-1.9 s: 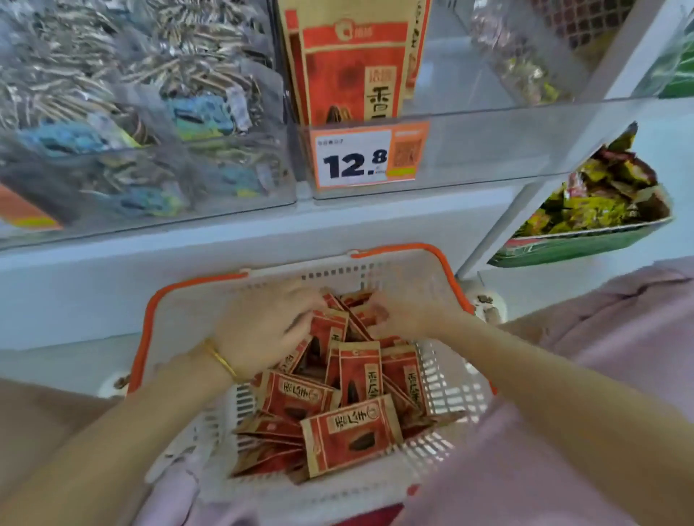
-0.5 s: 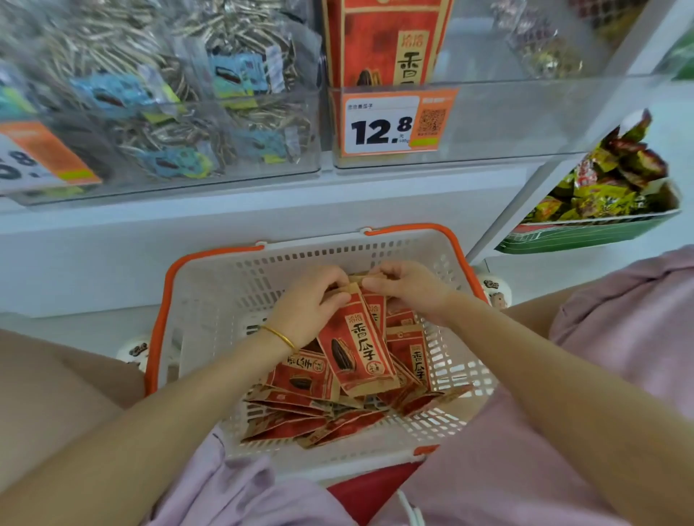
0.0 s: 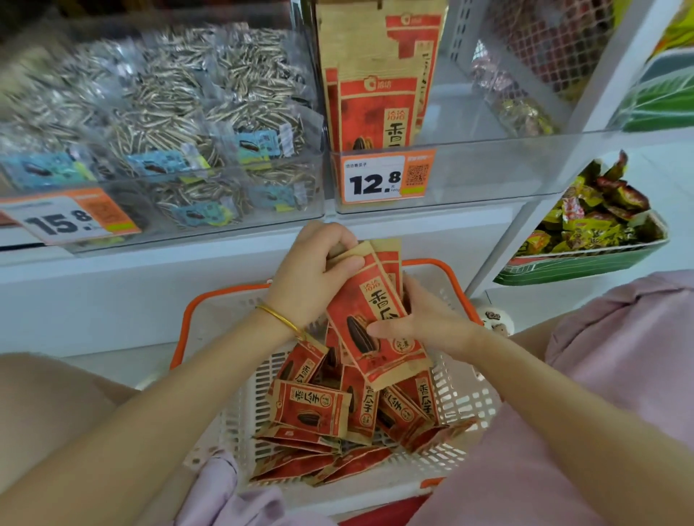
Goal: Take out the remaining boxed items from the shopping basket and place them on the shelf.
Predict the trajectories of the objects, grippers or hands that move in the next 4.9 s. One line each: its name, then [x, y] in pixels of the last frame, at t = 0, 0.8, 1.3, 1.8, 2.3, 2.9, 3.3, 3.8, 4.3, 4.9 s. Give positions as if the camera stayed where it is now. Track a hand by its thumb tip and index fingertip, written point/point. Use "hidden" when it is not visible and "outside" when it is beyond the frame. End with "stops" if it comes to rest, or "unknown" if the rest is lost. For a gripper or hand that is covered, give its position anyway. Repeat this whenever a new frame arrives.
bunch of red sunflower seed packets: [375, 314] [420, 56] [417, 75] [431, 89] stops
bunch of red sunflower seed packets: hidden hidden hidden hidden [385, 326] [385, 326] [391, 328] [372, 315] [389, 290] [421, 270]
left hand: [359, 256]/[356, 250] [383, 33]/[381, 15] [386, 42]/[380, 19] [398, 2]/[378, 19] [332, 307]/[339, 314] [343, 322]/[351, 323] [365, 332]/[359, 280] [368, 308]/[362, 289] [357, 290]/[360, 278] [423, 273]/[406, 250]
right hand: [362, 332]/[369, 281] [404, 87]/[429, 54] [401, 109]/[432, 64] [424, 88]/[475, 23] [389, 305]/[390, 315] [414, 353]/[414, 357] [407, 304]/[416, 292] [369, 317]/[368, 300] [405, 295]/[391, 275] [425, 262]/[417, 231]

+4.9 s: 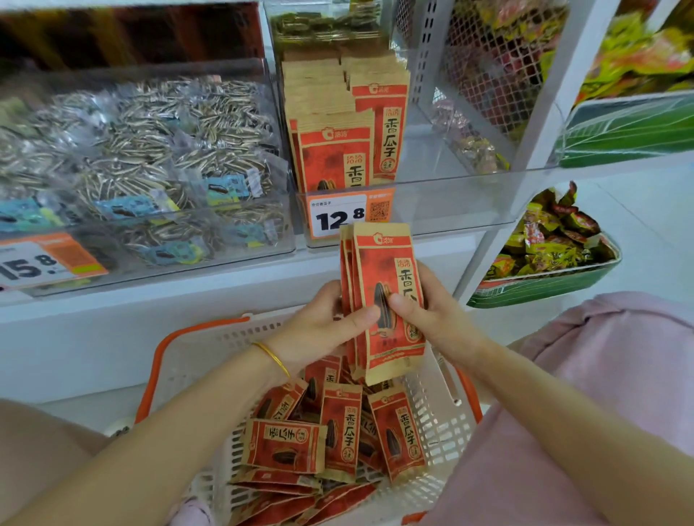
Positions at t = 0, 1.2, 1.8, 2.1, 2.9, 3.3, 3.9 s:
bunch of red sunflower seed packets: [385, 302] [388, 140] [395, 146] stops
bunch of red sunflower seed packets: [340, 429] [340, 429] [340, 429] [340, 429] [350, 430] [343, 409] [352, 338]
left hand: [386, 305]/[372, 283] [342, 103]/[339, 83] [346, 80]/[340, 63] [333, 319]/[344, 316] [311, 357]/[319, 358] [306, 366]/[313, 352] [355, 339]/[341, 310]
right hand: [386, 294]/[382, 264] [378, 162]/[397, 119] [403, 141]/[437, 95] [365, 316]/[368, 304] [352, 398]/[357, 398] [348, 380]/[355, 376] [373, 295]/[380, 276]

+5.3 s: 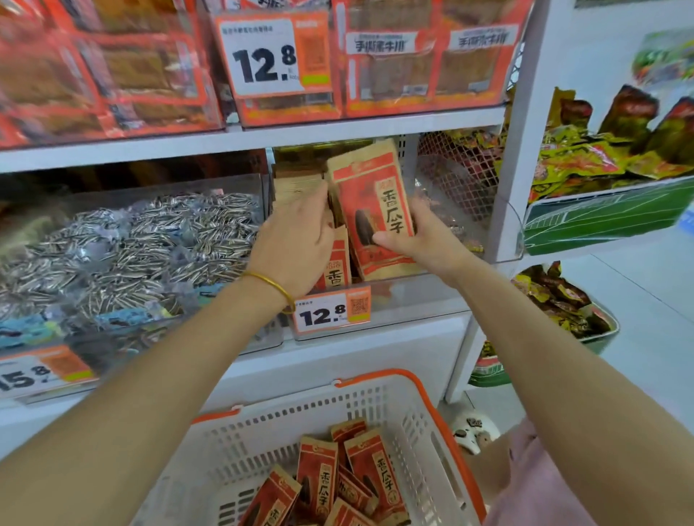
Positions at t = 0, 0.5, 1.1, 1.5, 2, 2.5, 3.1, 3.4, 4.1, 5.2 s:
bunch of red sunflower seed packets: [375, 212] [379, 263] [378, 265] stops
bunch of red sunflower seed packets: [375, 472] [375, 472] [375, 472] [375, 472] [375, 472] [364, 485] [357, 438] [383, 377] [470, 232] [388, 188]
left hand: [324, 217]/[328, 189] [340, 213]/[342, 180] [346, 226]/[351, 197] [288, 420]/[300, 415] [280, 442]/[291, 437] [293, 449]/[303, 439] [362, 446]/[338, 380] [381, 355]/[366, 312] [443, 197]/[450, 210] [380, 200]/[378, 176]
right hand: [372, 239]/[383, 212] [361, 256]/[384, 222] [400, 194]/[367, 218] [349, 389]/[337, 386] [364, 452]/[374, 427] [355, 454]/[358, 445] [352, 393]/[363, 372] [389, 345]/[381, 329] [475, 235]/[455, 221] [380, 213]/[402, 184]

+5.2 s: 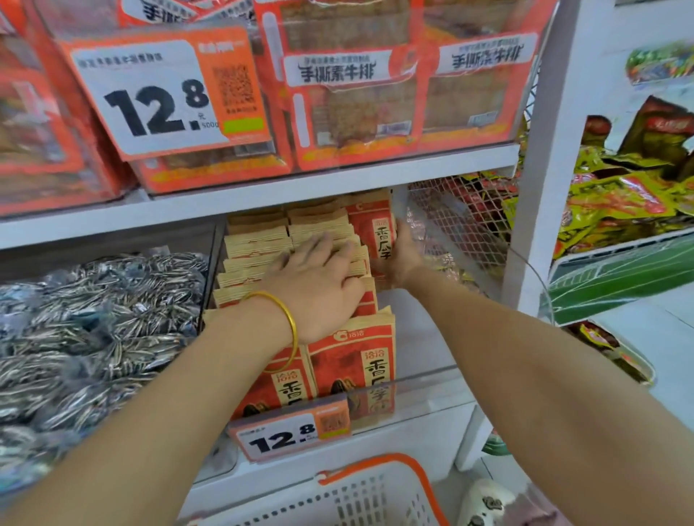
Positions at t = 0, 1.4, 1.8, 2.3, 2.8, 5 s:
bunch of red sunflower seed packets: outside outside outside outside outside [380, 252]
left hand: [358, 270]/[355, 232] outside outside outside outside [366, 276]/[344, 237]
right hand: [365, 262]/[391, 224] outside outside outside outside [378, 278]/[390, 244]

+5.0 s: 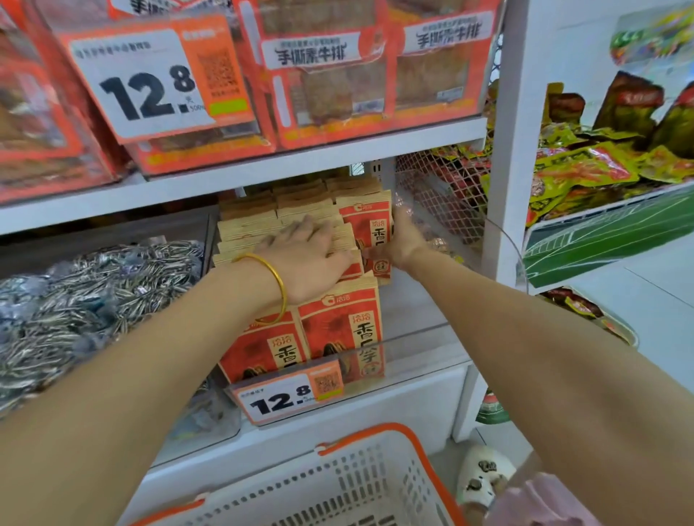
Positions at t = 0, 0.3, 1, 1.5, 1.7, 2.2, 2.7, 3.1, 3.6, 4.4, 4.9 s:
bunch of red sunflower seed packets: [367, 231] [365, 232] [356, 255] hidden hidden hidden hidden hidden hidden hidden hidden
bunch of red sunflower seed packets: outside outside outside outside outside outside outside outside outside [462, 305] [381, 244]
left hand: [351, 249]/[330, 216] [349, 249]/[332, 215] outside outside outside outside outside outside outside/[302, 525] [427, 279]/[403, 245] [357, 257]/[338, 237]
right hand: [366, 256]/[376, 224] [358, 269]/[384, 232] outside/[292, 493] outside outside outside outside outside outside/[343, 487] [456, 350]/[476, 264] [379, 276]/[400, 231]

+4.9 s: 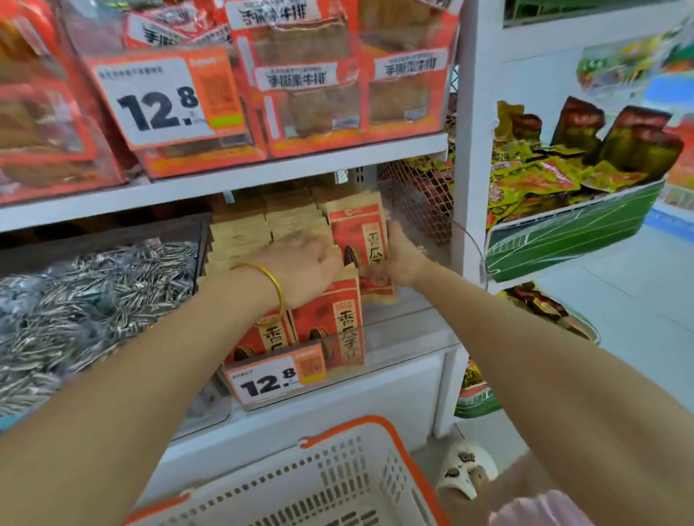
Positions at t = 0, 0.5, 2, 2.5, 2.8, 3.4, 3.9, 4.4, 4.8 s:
bunch of red sunflower seed packets: hidden hidden outside outside outside [292, 512] outside outside [393, 434]
left hand: [337, 252]/[321, 237] [333, 249]/[321, 232] outside outside outside [247, 489]/[289, 501] [283, 524]/[276, 493] outside/[297, 488] [376, 413]/[362, 375]
right hand: [359, 273]/[378, 233] [362, 288]/[380, 241] outside outside [288, 502]/[294, 511] [366, 451]/[359, 457] outside [329, 519]/[334, 494] [411, 396]/[394, 372]

